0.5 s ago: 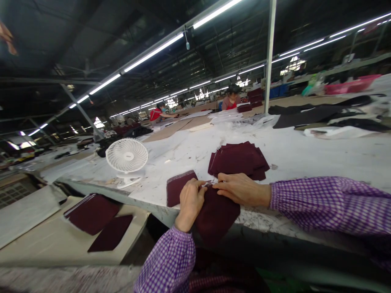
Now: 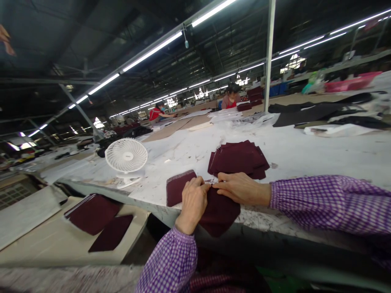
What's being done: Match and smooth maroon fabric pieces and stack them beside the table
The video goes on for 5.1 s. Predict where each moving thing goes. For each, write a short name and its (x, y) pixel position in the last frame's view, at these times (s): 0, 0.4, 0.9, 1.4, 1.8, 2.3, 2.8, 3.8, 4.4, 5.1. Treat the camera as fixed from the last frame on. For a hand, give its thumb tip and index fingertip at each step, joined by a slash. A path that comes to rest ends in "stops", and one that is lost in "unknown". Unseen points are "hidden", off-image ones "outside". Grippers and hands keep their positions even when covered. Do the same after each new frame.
maroon fabric piece: (218, 211) (216, 212) (207, 216) (199, 222) (192, 225) (188, 227) (187, 228) (236, 159) (230, 156) (230, 156)
maroon fabric piece: (178, 185) (178, 185) (178, 185) (178, 185) (178, 185) (178, 185) (178, 185) (178, 185) (182, 184) (169, 187)
left hand: (207, 186)/(211, 188) (208, 186)/(212, 188) (196, 196)/(200, 194) (195, 200)/(197, 195) (188, 201)/(189, 196) (185, 204)/(190, 205) (184, 204)/(185, 201) (186, 196)/(190, 197) (187, 187)/(187, 191) (151, 179)/(151, 180)
right hand: (218, 191)/(216, 189) (219, 188)/(211, 180) (218, 186)/(209, 186) (220, 187)/(204, 192) (215, 188)/(198, 195) (212, 189)/(194, 199) (205, 193)/(189, 190) (230, 142)/(227, 141) (187, 177)/(188, 182) (189, 184)/(191, 179)

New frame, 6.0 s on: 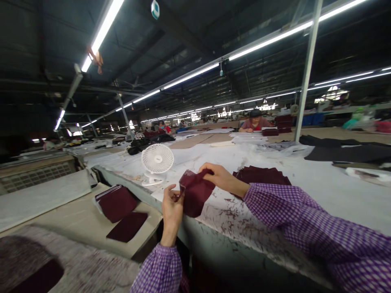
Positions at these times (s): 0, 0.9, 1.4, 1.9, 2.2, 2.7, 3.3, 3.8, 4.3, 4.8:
maroon fabric piece: (198, 191) (206, 192) (233, 157) (225, 175) (220, 186) (219, 188) (213, 213) (211, 245) (229, 236) (226, 230)
maroon fabric piece: (186, 181) (201, 218) (206, 193) (202, 193) (205, 199) (200, 197) stops
left hand: (184, 193)/(177, 185) (200, 197)/(197, 189) (193, 183)/(192, 193) (189, 182)/(191, 185) (191, 188)/(190, 184) (188, 191)/(206, 203) (198, 207)/(196, 199) (192, 218)/(189, 193) (190, 217)/(196, 201) (218, 206)/(223, 203)
right hand: (201, 175)/(198, 176) (209, 162)/(208, 164) (238, 134)/(238, 141) unknown

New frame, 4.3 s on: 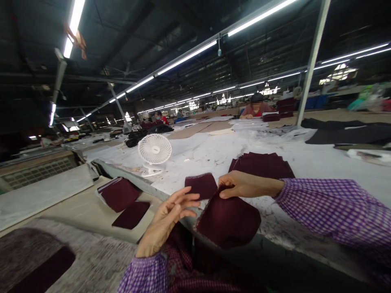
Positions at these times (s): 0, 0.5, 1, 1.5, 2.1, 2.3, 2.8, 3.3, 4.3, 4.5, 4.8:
maroon fabric piece: (229, 220) (226, 214) (226, 215) (226, 216) (224, 216) stops
left hand: (189, 204)/(195, 188) (218, 192)/(223, 189) (218, 190)/(223, 190) (218, 191)/(224, 193) (210, 198)/(216, 196) (200, 200)/(205, 200) (198, 200)/(204, 202) (195, 202)/(198, 204) (184, 198)/(188, 195) (191, 197)/(193, 186) (193, 193)/(196, 194)
right hand: (220, 196)/(224, 196) (230, 190)/(229, 192) (228, 187)/(225, 190) (228, 189)/(226, 191) (229, 193)/(220, 194) (229, 193)/(220, 196) (232, 192)/(215, 196) (222, 196)/(202, 199) (212, 195)/(195, 200) (214, 193)/(195, 191) (214, 198)/(200, 181)

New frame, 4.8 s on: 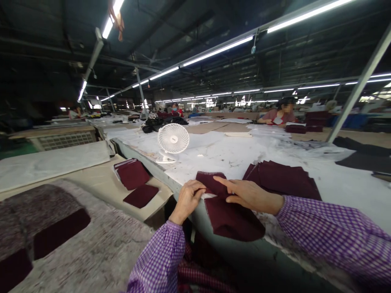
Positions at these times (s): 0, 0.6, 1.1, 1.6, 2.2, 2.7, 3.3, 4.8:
maroon fabric piece: (234, 218) (281, 182) stops
maroon fabric piece: (211, 182) (234, 203) (229, 219) (230, 217) (232, 217) (233, 216) (232, 215) (231, 210)
left hand: (205, 190)/(208, 191) (230, 216)/(231, 221) (228, 189)/(222, 191) (231, 190)/(232, 191) (232, 189)/(234, 193) (232, 188)/(234, 192) (221, 191)/(225, 194) (217, 189)/(218, 194)
right hand: (227, 199)/(215, 180) (272, 168)/(265, 166) (242, 219)/(234, 213) (241, 217)/(234, 207) (245, 202)/(242, 199) (244, 195)/(236, 188) (246, 196)/(233, 189) (242, 191)/(223, 183)

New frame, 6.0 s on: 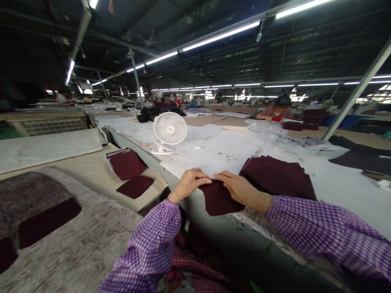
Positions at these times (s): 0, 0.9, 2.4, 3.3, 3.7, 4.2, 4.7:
maroon fabric piece: (221, 198) (219, 197) (216, 200) (216, 198) (231, 179) (261, 173) (263, 174)
left hand: (211, 181)/(211, 180) (200, 177)/(201, 177) (196, 179)/(197, 183) (198, 181)/(197, 180) stops

